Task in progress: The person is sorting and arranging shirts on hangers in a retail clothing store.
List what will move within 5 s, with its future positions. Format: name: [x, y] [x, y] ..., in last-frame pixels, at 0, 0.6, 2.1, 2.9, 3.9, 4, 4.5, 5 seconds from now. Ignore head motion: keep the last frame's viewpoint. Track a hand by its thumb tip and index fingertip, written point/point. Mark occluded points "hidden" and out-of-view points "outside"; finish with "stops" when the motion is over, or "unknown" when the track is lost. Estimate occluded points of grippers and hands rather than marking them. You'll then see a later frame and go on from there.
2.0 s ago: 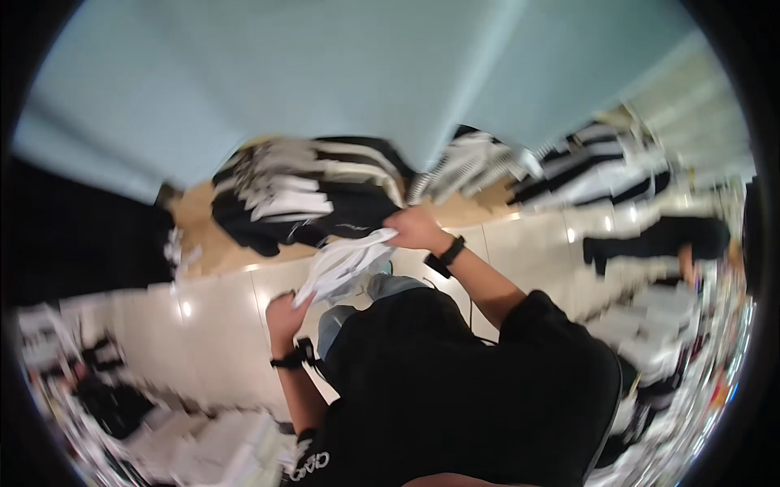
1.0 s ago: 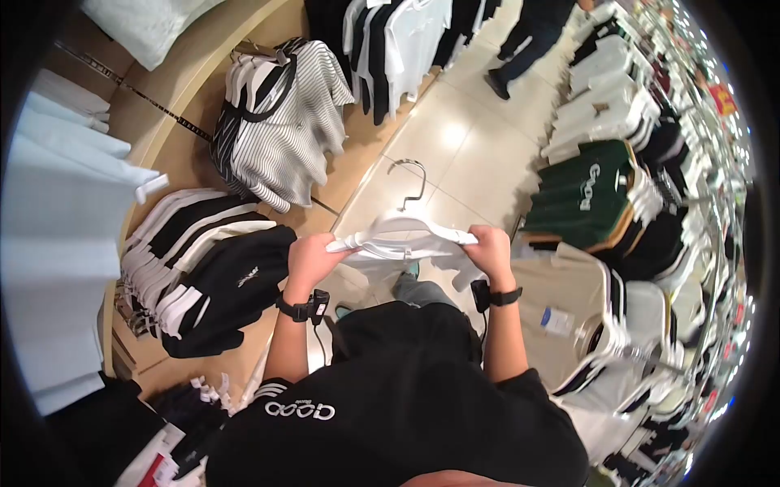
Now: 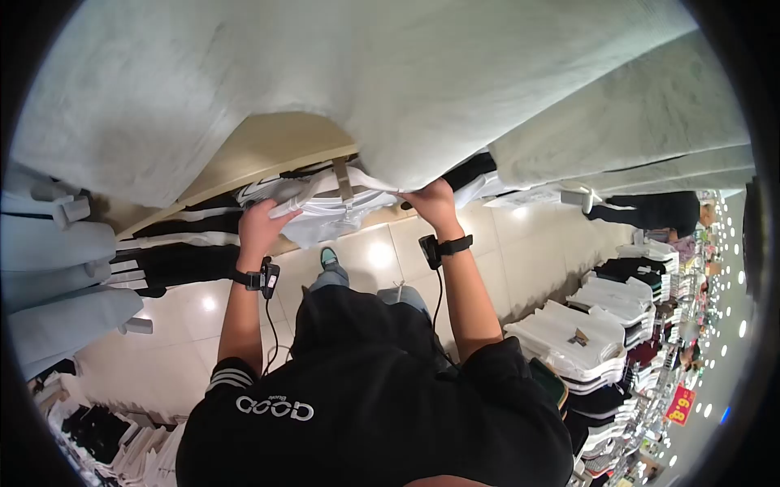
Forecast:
white T-shirt on hanger: [339, 209] [331, 195] stops
white T-shirt on hanger: [505, 180] [505, 180] [505, 180] [505, 180] [519, 209] [521, 216] [512, 241] [461, 307]
left hand: [298, 213]/[276, 214] [350, 288]/[342, 284] [558, 274]/[554, 270] [542, 164]/[536, 156] [570, 219]/[564, 233] [571, 226]/[566, 241] [552, 267]/[541, 285] [486, 362]/[475, 378]
right hand: [394, 192]/[408, 181] [465, 234]/[468, 212] [596, 288]/[599, 281] [600, 212]/[600, 207] [575, 184]/[576, 177] [578, 188]/[579, 182] [572, 222]/[575, 214] [522, 307]/[526, 292]

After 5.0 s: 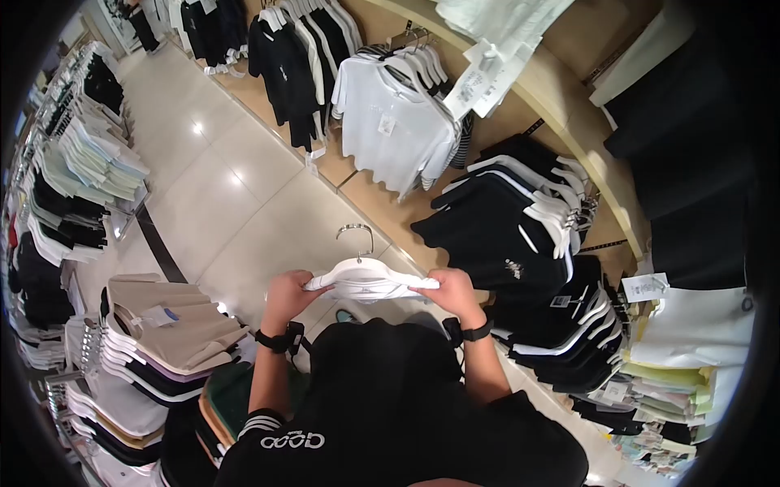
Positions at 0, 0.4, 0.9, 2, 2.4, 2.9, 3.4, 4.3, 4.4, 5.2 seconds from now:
white T-shirt on hanger: [369, 287] [350, 260] [337, 204] [393, 124] stops
black T-shirt on hanger: [551, 307] [551, 307] [551, 307] [551, 307] [551, 307] [551, 307] [551, 307] hidden hidden [511, 353]
left hand: [330, 286]/[306, 289] [307, 257]/[288, 261] [296, 178]/[287, 172] [365, 75]/[366, 69] [381, 128]/[387, 118] [484, 285]/[490, 287] [539, 332]/[538, 333] [591, 280]/[592, 275] [591, 283]/[591, 278] [518, 342]/[509, 330]
right hand: [413, 289]/[430, 287] [388, 249]/[405, 249] [391, 170]/[400, 169] [417, 116]/[443, 113] [408, 248]/[423, 260] [408, 382]/[409, 382] [459, 399]/[456, 401] [577, 329]/[577, 326] [574, 331]/[575, 328] [551, 368]/[560, 366]

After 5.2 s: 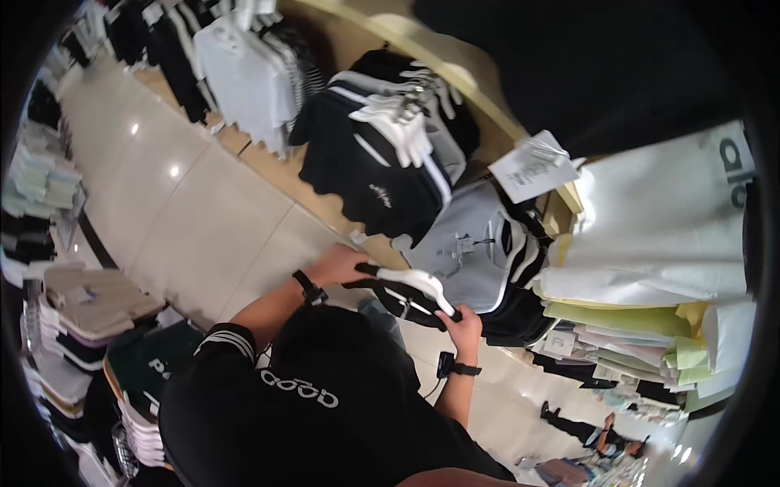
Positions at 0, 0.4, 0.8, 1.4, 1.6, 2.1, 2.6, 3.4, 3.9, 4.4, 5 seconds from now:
black T-shirt on hanger: [396, 298] [315, 261] [244, 203] [219, 106] [229, 106] [241, 90] stops
black T-shirt with chest logo on hanger: [363, 170] [363, 170] [363, 170] [363, 170] [363, 170] [363, 170] [363, 170] [363, 170] [369, 185] [346, 184] [221, 181]
left hand: [373, 279]/[361, 265] [265, 254]/[249, 249] [186, 190]/[173, 195] [174, 65]/[168, 62] [187, 71]/[185, 66] [183, 65]/[182, 61] [196, 144]/[202, 144] [312, 134]/[314, 131] [341, 131]/[331, 115] [293, 139]/[287, 124] [155, 176]/[143, 182]
right hand: [438, 314]/[454, 312] [355, 255]/[373, 256] [269, 150]/[284, 145] [241, 66]/[261, 68] [241, 73]/[254, 69] [221, 89]/[242, 81] [176, 245]/[195, 247] [273, 300]/[298, 301] [401, 194]/[432, 194] [401, 194]/[405, 190] [238, 132]/[244, 123]

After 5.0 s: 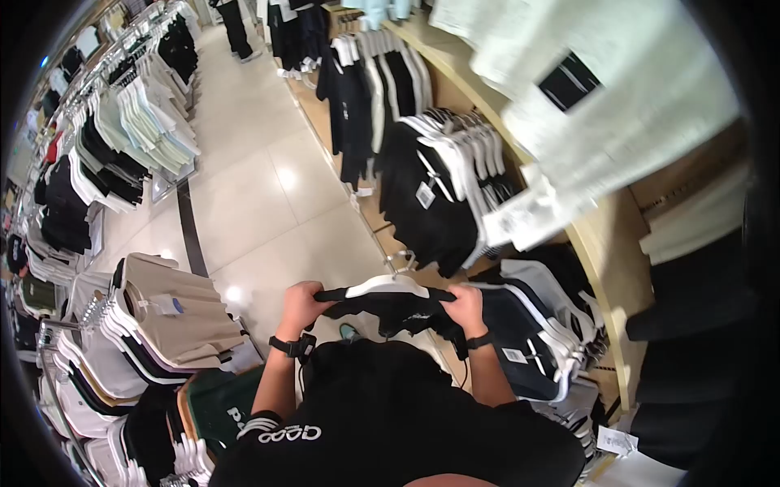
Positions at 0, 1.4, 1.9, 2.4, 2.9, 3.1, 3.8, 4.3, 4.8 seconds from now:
black T-shirt with chest logo on hanger: [385, 308] [337, 107] [342, 107] [337, 98] [339, 95] [347, 97] stops
left hand: [335, 300]/[318, 298] [330, 63]/[335, 58] [333, 64]/[338, 60] [331, 63]/[333, 57] [334, 64]/[338, 56] [328, 58]/[327, 51] [363, 113]/[373, 110] [409, 236]/[417, 236] [517, 327]/[539, 315]
right hand: [438, 300]/[447, 294] [342, 94]/[350, 93] [340, 100]/[348, 98] [341, 89]/[349, 88] [341, 86]/[352, 89] [330, 88]/[348, 88] [293, 231]/[298, 240] [306, 309]/[307, 315] [424, 387]/[424, 390]

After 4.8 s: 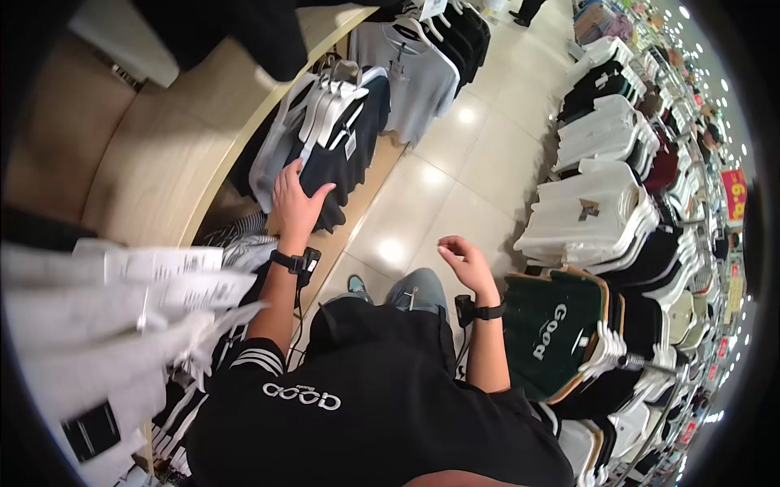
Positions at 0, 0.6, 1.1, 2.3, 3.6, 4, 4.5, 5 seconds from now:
navy T-shirt on hanger: [347, 146] [343, 179] [358, 206] [283, 318] [258, 312] stops
pale blue T-shirt on hanger: hidden hidden [334, 151] [334, 151] [334, 151] [334, 151] [347, 130] [367, 146]
left hand: [329, 184]/[303, 162] [331, 165]/[319, 184] [348, 227]/[336, 252] [239, 380]/[233, 389] [366, 298]/[362, 295] [390, 224]/[385, 220] [316, 149]/[302, 153] [356, 161]/[350, 173]
right hand: [439, 250]/[440, 244] [374, 89]/[367, 71] [387, 138]/[385, 132] [258, 294]/[254, 283] [469, 299]/[469, 294] [499, 250]/[497, 248] [467, 156]/[467, 157] [389, 84]/[377, 61]

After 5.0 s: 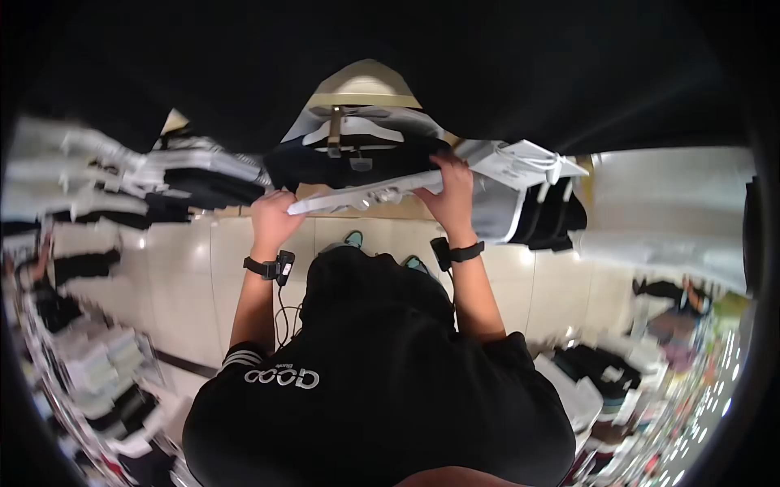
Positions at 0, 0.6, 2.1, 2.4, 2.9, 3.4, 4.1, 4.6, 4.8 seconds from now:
pale blue T-shirt on hanger: [366, 197] [328, 285] [189, 197] [187, 197] [187, 197] [187, 197] [187, 197] hidden hidden
left hand: [309, 205]/[293, 207] [288, 330]/[280, 340] [144, 205]/[137, 201] [133, 197]/[123, 192] [187, 246]/[188, 242] [279, 316]/[284, 316] [427, 240]/[435, 240] [520, 123]/[520, 110] [504, 126]/[501, 113]
right hand: [417, 186]/[433, 158] [362, 252]/[369, 246] [196, 188]/[196, 181] [188, 221]/[197, 207] [243, 337]/[265, 335] [293, 399]/[301, 397] [413, 354]/[417, 355] [525, 264]/[531, 260] [513, 233]/[523, 220]

